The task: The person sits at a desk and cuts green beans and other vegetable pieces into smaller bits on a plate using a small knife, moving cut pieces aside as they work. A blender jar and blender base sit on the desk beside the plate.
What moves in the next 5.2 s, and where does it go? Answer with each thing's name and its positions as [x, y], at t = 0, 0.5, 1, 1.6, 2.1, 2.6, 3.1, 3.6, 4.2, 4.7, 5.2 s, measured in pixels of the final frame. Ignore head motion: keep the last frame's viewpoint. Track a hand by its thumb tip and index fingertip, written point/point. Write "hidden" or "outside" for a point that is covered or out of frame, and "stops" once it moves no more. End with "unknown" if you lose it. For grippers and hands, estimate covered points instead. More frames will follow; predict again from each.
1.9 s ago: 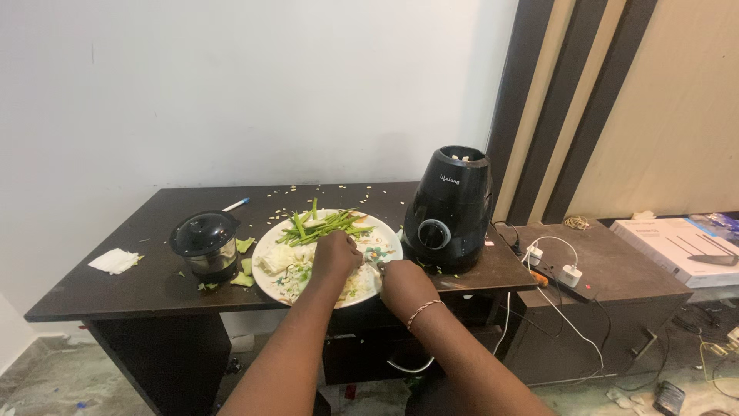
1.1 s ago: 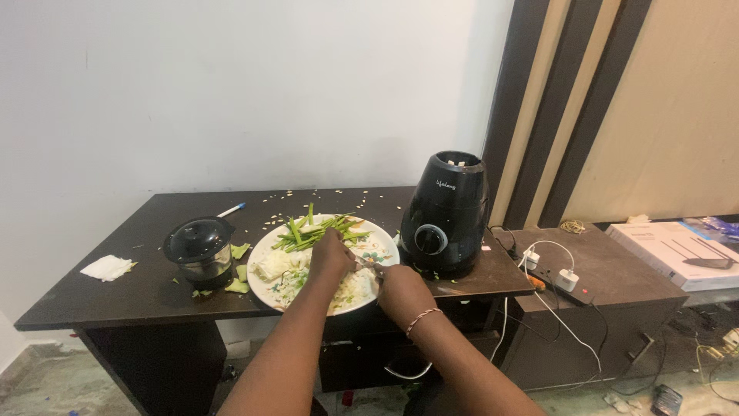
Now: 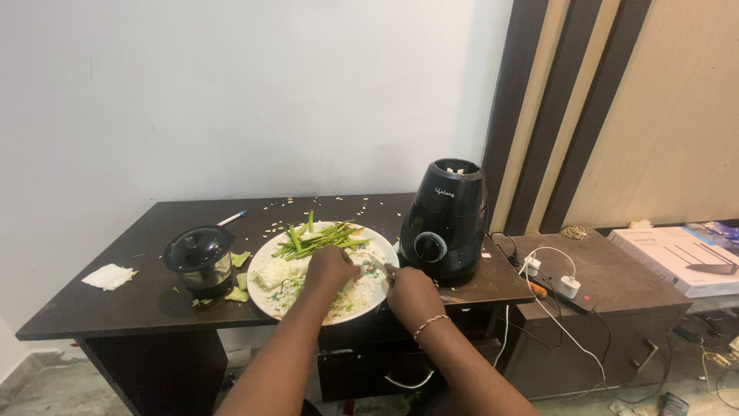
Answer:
small knife with green handle: [380, 267] [372, 281] [373, 275] [383, 276] [382, 276] [376, 275] [376, 277] [375, 275] [375, 266] [369, 272] [371, 262]
right hand: [389, 284]/[384, 267] [385, 293]/[385, 293] [382, 292]/[377, 282] [390, 287]/[385, 278] [388, 290]/[385, 284] [385, 291]/[381, 281] [388, 292]/[388, 291] [383, 290]/[389, 291] [387, 281]/[383, 277] [380, 288]/[378, 286] [383, 281]/[383, 281]

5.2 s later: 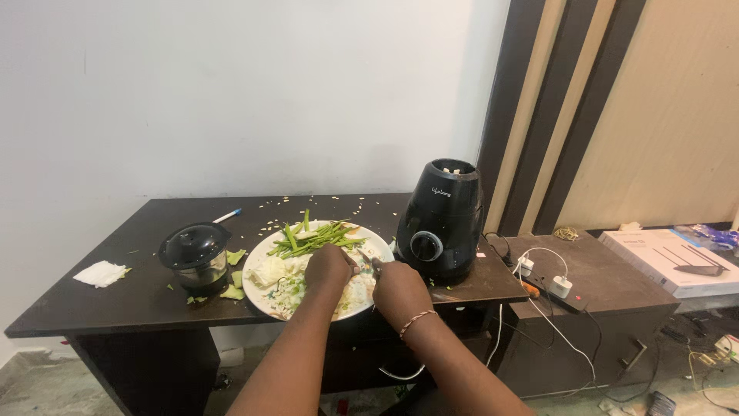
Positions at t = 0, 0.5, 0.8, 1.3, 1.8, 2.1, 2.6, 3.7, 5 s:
small knife with green handle: [369, 261] [371, 269] [371, 264] [375, 274] [375, 274] [375, 275] [372, 269] [377, 273] [380, 271]

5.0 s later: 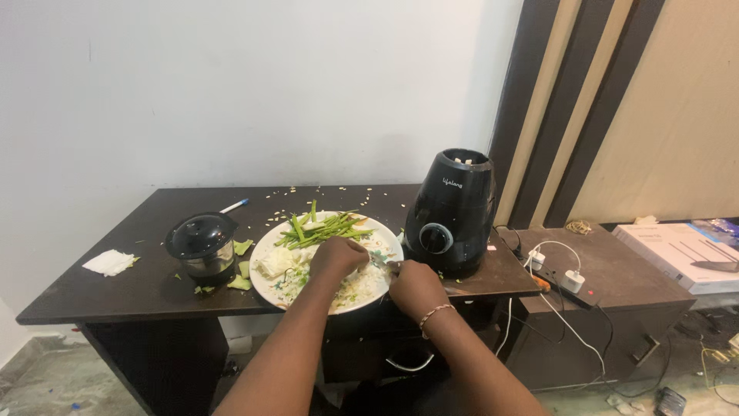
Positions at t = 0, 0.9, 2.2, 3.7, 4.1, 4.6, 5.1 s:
left hand: [363, 262]/[365, 256] [364, 257]/[359, 256] [365, 257]/[358, 258] [355, 248]/[348, 237] stops
right hand: [393, 275]/[389, 266] [386, 272]/[386, 270] [390, 284]/[396, 283] [388, 282]/[388, 274] [388, 281]/[394, 278] [394, 285]/[397, 279] [398, 278]/[394, 273]

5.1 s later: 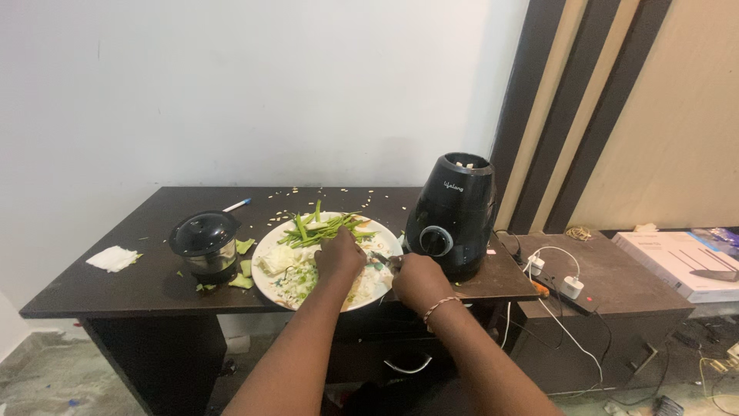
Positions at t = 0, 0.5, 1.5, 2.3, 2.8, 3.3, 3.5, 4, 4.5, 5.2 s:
small knife with green handle: [387, 261] [383, 266] [383, 271] [384, 258] [389, 250] [383, 261] [368, 268] [347, 278] [336, 263] [345, 271]
pile of chopped cabbage: [358, 285] [358, 285] [358, 285] [358, 285] [358, 285] [358, 285] [317, 283] [311, 285] stops
left hand: [359, 253]/[350, 244] [359, 251]/[351, 243] [360, 258]/[360, 258] [305, 246]/[309, 237] [316, 254]/[311, 251] [287, 232]/[286, 231] [270, 244]/[274, 241] [264, 243]/[267, 243] stops
right hand: [401, 282]/[397, 277] [389, 280]/[393, 278] [388, 284]/[390, 279] [400, 267]/[393, 261] [407, 264]/[397, 255] [398, 272]/[387, 265] [377, 276]/[371, 267] [357, 285]/[347, 278] [347, 269]/[342, 262] [362, 277]/[356, 272]

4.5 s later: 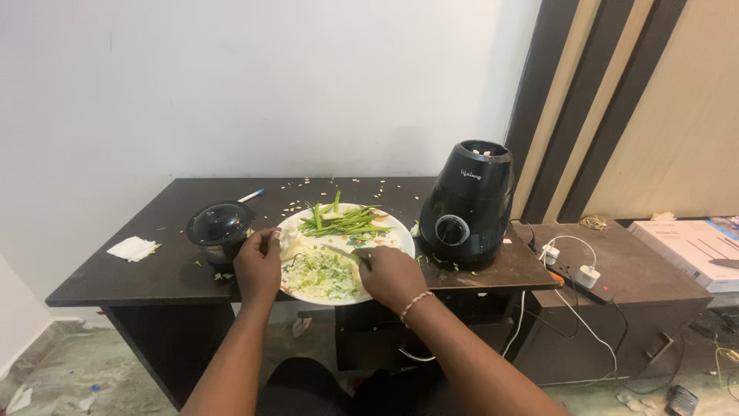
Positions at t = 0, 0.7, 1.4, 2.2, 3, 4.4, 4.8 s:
small knife with green handle: [349, 255] [357, 263] [372, 250] [372, 255] [373, 242] [381, 241] [388, 238]
white cabbage chunk: hidden hidden hidden hidden hidden [365, 245] [349, 244]
left hand: [276, 235]/[278, 233] [277, 235]/[279, 232] [273, 235]/[275, 234] [293, 247]/[290, 238] [283, 238]/[280, 231] [365, 260]/[357, 243] [349, 255]/[350, 232]
right hand: [360, 261]/[355, 254] [375, 270]/[368, 264] [396, 255]/[381, 248] [390, 267]/[375, 255] [381, 255]/[377, 241] [372, 257]/[381, 260] [385, 255]/[390, 254]

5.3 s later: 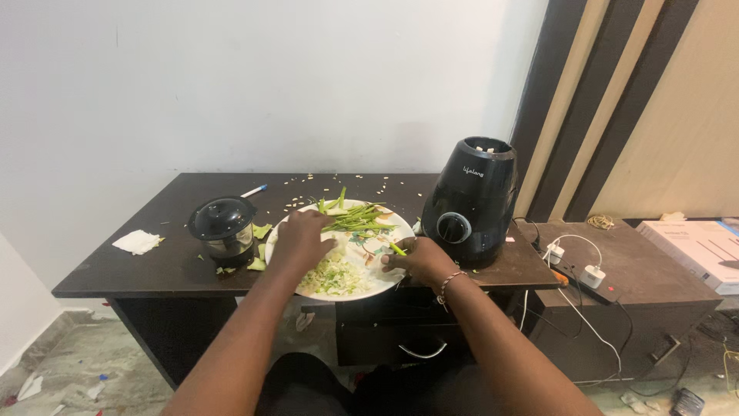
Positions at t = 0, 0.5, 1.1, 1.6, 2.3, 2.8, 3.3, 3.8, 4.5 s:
small knife with green handle: [393, 245] [403, 238] [398, 261] [393, 262] [391, 254] [392, 247] [393, 247] [387, 257] [389, 253]
white cabbage chunk: [330, 237] [388, 243] [379, 253] stops
left hand: [338, 244]/[336, 217] [381, 249]/[378, 240] [378, 256]/[372, 251] stops
right hand: [381, 260]/[393, 254] [399, 239]/[402, 244] [405, 278]/[400, 259] [404, 278]/[396, 265] [406, 277]/[396, 255] [405, 274]/[402, 250] [405, 272]/[402, 249] [400, 285]/[397, 267] [401, 276]/[395, 257]

